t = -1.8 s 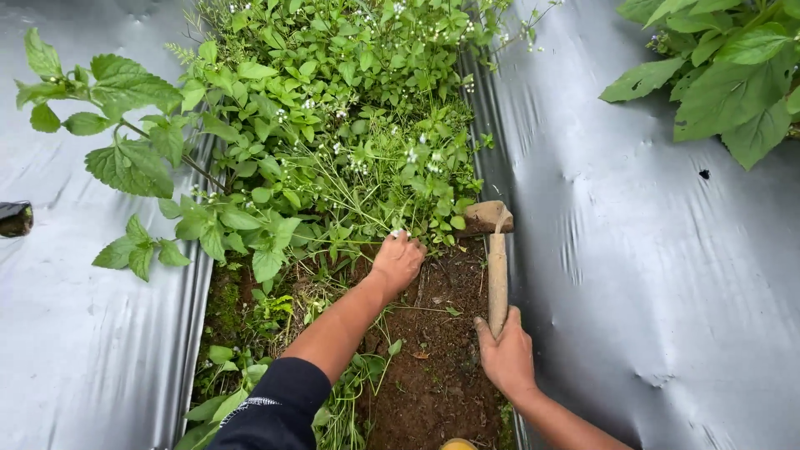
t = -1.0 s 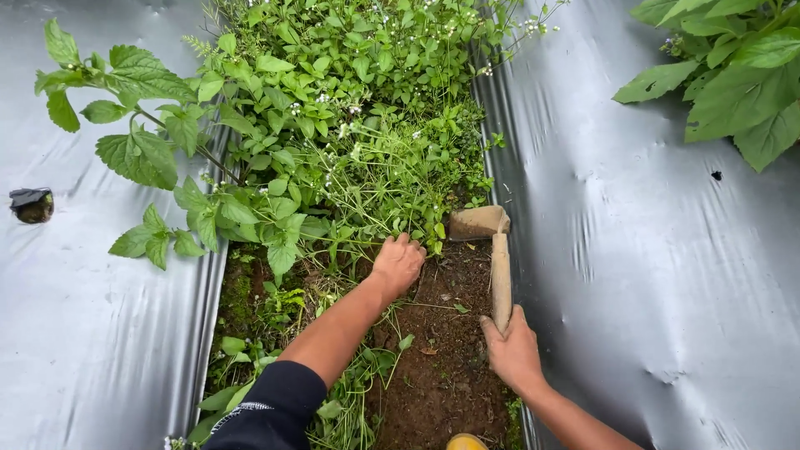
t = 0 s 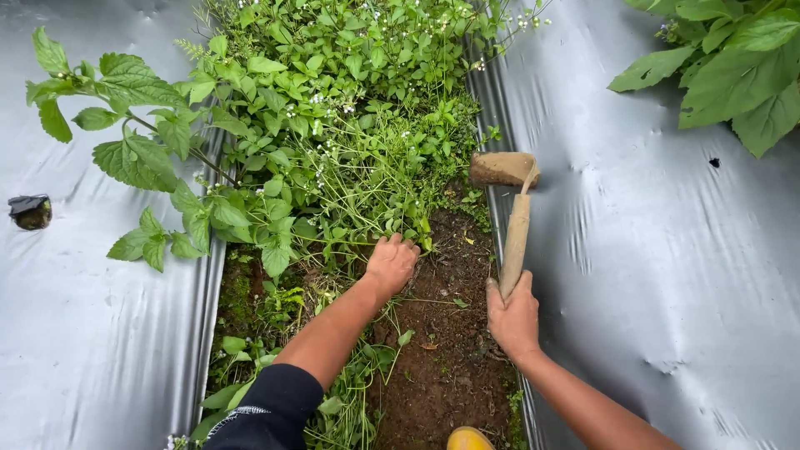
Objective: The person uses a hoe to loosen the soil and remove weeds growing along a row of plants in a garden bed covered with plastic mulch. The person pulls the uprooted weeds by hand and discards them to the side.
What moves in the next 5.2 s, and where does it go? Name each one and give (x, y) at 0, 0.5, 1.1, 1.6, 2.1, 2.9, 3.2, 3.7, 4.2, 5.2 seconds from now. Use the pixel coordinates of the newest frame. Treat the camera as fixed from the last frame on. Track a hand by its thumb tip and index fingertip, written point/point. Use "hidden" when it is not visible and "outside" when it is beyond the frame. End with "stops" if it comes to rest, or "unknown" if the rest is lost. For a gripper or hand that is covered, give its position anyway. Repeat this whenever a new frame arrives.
small hand hoe with wooden handle: (519, 219) (491, 240) (488, 264) (492, 241) (489, 228) (460, 254) (453, 267) (424, 300) (487, 236) (438, 302)
bunch of white-flowered weeds: (362, 198) (353, 209) (337, 211) (332, 225) (327, 226) (335, 222) (340, 220) (355, 212) (338, 226) (328, 236)
left hand: (405, 265)/(408, 265) (395, 275)/(410, 260) (372, 280)/(392, 266) (357, 299)/(358, 298) (358, 304)/(360, 303) (330, 304)/(367, 284) (341, 301)/(364, 287) (371, 281)/(412, 252) (369, 294)/(377, 282) (376, 317)/(380, 284)
right hand: (489, 292)/(503, 291) (476, 301)/(491, 306) (474, 322)/(485, 322) (470, 296)/(480, 298) (464, 286)/(477, 287) (447, 304)/(454, 297) (445, 320)/(451, 310) (428, 364)/(437, 348) (464, 298)/(474, 292) (441, 356)/(452, 335)

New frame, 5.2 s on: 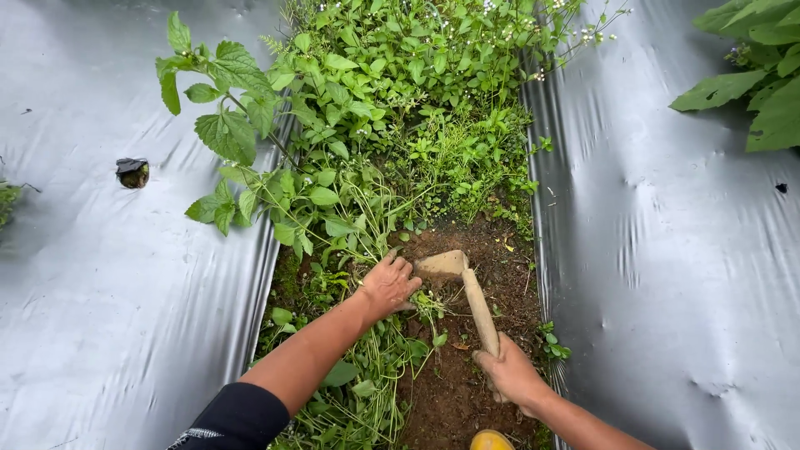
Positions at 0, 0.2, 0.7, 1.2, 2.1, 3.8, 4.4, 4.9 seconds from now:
small hand hoe with wooden handle: (476, 297) (485, 282) (515, 275) (515, 274) (479, 330) (490, 300) (495, 313) (492, 315)
bunch of white-flowered weeds: (372, 225) (368, 226) (372, 231) (370, 232) (391, 245) (451, 287) (459, 298) (459, 296)
left hand: (412, 307)/(418, 276) (412, 309)/(416, 279) (392, 310)/(420, 285) (392, 308)/(421, 285) (425, 324)/(447, 301) (418, 359)/(451, 363) (429, 372)/(463, 368) (431, 375)/(462, 368)
right hand: (476, 349)/(486, 332) (478, 342)/(488, 327) (501, 326)/(507, 320) (497, 326)/(504, 322) (469, 389)/(475, 378) (496, 360)/(512, 337) (485, 372)/(494, 357) (489, 384)/(491, 377)

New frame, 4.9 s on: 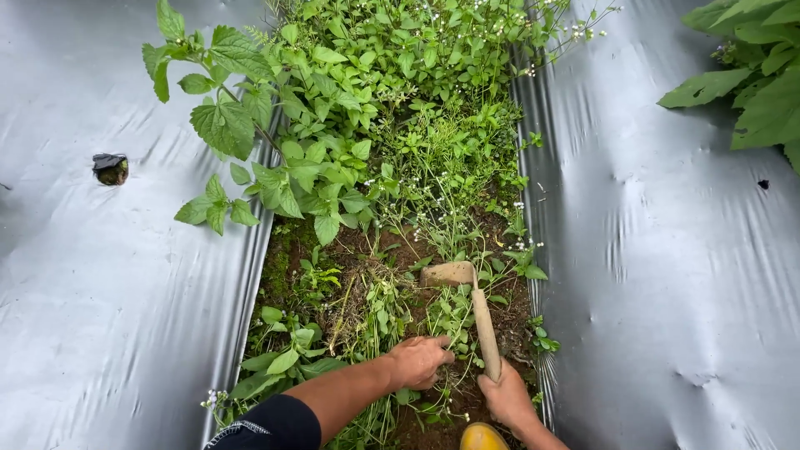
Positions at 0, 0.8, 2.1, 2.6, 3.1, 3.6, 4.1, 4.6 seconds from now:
small hand hoe with wooden handle: (482, 314) (500, 332) (555, 300) (549, 296) (526, 290) (499, 293) (506, 296) (489, 299)
bunch of white-flowered weeds: (450, 295) (450, 303) (440, 245) (418, 254) (367, 266) (325, 289) (331, 295) (331, 295)
left hand: (422, 375)/(453, 367) (420, 376)/(455, 367) (442, 277)/(476, 261) (426, 293)/(455, 278) (362, 268)/(349, 272) (337, 307)/(328, 320) (331, 315)/(333, 273) (333, 302)/(325, 297)
right hand: (480, 383)/(482, 376) (491, 394)/(493, 388) (518, 353)/(528, 357) (517, 351)/(525, 351) (495, 346)/(503, 350) (475, 352)/(485, 347) (484, 354)/(492, 353) (479, 359)/(492, 344)

